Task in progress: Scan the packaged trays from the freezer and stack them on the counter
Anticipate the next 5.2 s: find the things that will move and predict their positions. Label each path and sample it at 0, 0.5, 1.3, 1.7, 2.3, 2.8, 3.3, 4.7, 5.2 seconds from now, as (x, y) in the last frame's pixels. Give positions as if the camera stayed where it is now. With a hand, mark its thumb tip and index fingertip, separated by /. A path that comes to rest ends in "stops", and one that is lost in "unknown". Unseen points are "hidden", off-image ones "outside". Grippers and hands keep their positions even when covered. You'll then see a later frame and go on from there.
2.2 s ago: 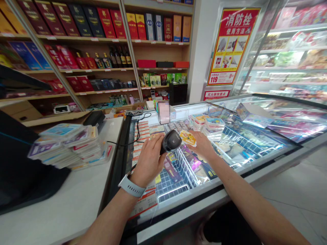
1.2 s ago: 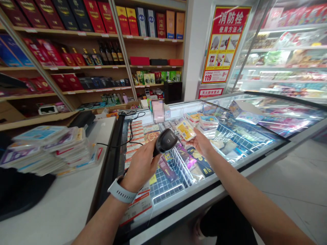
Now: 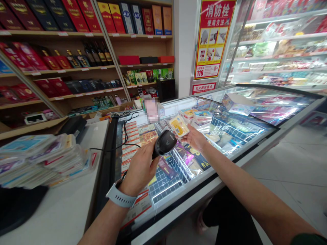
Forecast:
black handheld barcode scanner: (165, 143) (165, 143) (164, 143) (164, 143) (164, 143) (165, 146) (157, 142) (160, 145) (161, 144)
yellow-label packaged tray: (179, 126) (179, 126) (178, 126) (179, 126) (184, 123) (80, 186) (59, 206) (44, 210) (44, 210)
left hand: (159, 156)/(159, 140) (159, 156)/(159, 140) (159, 156)/(160, 141) (159, 155)/(159, 141) (159, 156)/(158, 141) (162, 157)/(161, 144) (155, 154)/(153, 144) (157, 155)/(158, 143) (157, 155)/(157, 141)
right hand: (188, 124)/(178, 127) (187, 124)/(178, 127) (187, 124)/(178, 126) (187, 124)/(178, 127) (192, 124)/(183, 122) (79, 201)/(76, 172) (35, 239)/(59, 202) (40, 239)/(31, 212) (170, 149)/(165, 136)

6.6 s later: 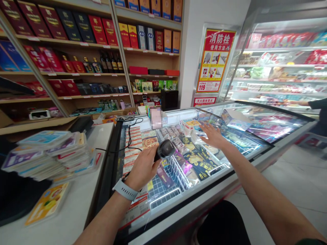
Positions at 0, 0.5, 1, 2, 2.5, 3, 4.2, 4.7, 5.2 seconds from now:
blue-label packaged tray: (201, 130) (200, 131) (189, 132) (186, 138) (185, 140) (184, 141) (183, 137) stops
right hand: (201, 136)/(200, 126) (201, 136)/(201, 129) (195, 132)/(188, 132) (184, 148)/(183, 139) (193, 136)/(183, 135) (192, 138)/(182, 136) (191, 139)/(186, 131) stops

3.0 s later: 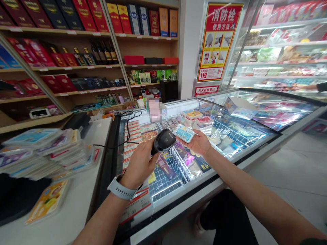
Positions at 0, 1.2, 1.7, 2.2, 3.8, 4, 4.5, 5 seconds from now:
black handheld barcode scanner: (163, 141) (167, 142) (167, 142) (166, 143) (169, 146) (166, 146) (166, 146) (161, 142)
blue-label packaged tray: (184, 133) (183, 129) (183, 130) (182, 130) hidden hidden (42, 185) (43, 201)
left hand: (158, 153)/(158, 138) (161, 154)/(162, 140) (162, 154)/(162, 140) (161, 154)/(162, 141) (165, 159)/(165, 146) (163, 157)/(163, 145) (162, 157)/(163, 145) (159, 152)/(160, 141)

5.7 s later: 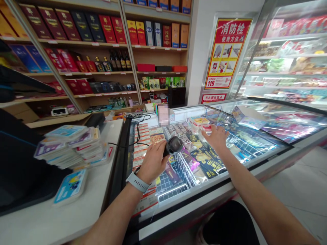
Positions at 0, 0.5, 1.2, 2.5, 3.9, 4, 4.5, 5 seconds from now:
red-label packaged tray: (207, 129) (193, 139) (187, 144) (187, 135) stops
right hand: (203, 131)/(212, 126) (191, 146)/(194, 132) (189, 155)/(181, 135) (196, 137)/(188, 138) stops

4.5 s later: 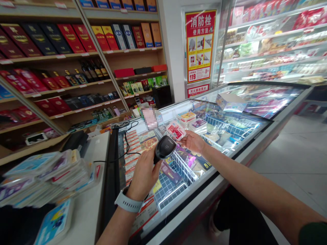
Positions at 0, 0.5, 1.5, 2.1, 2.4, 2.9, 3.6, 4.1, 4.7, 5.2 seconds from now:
red-label packaged tray: (176, 131) (176, 131) (179, 129) (108, 176) (47, 219) (44, 229) (45, 224) stops
left hand: (161, 160)/(160, 146) (160, 160)/(159, 146) (162, 162)/(159, 149) (157, 159)/(160, 155) (163, 163)/(158, 154) (159, 164)/(159, 155) (161, 163)/(161, 155) (160, 162)/(161, 152) (160, 160)/(160, 147) (159, 160)/(158, 148)
right hand: (185, 131)/(178, 135) (185, 132)/(178, 134) (185, 131)/(180, 127) (104, 190)/(105, 174) (27, 242)/(49, 218) outside/(40, 226) outside (148, 193)/(131, 189) (198, 135)/(201, 126) (194, 130)/(199, 122)

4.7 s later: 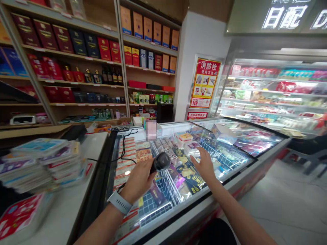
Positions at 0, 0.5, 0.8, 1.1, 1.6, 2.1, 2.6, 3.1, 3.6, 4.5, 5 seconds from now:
purple-label packaged tray: (193, 146) (193, 146) (190, 148) (188, 147) (174, 147) (173, 147) (173, 148) (174, 148) (174, 148) (173, 148) (175, 144)
right hand: (193, 156)/(197, 148) (190, 151)/(195, 144) (191, 153)/(193, 146) (193, 152)/(192, 147) (181, 150)/(179, 153) (178, 151)/(176, 154) (177, 151)/(175, 155) (177, 151)/(175, 155) (177, 152)/(175, 155) (177, 151)/(175, 155) (179, 149)/(180, 148)

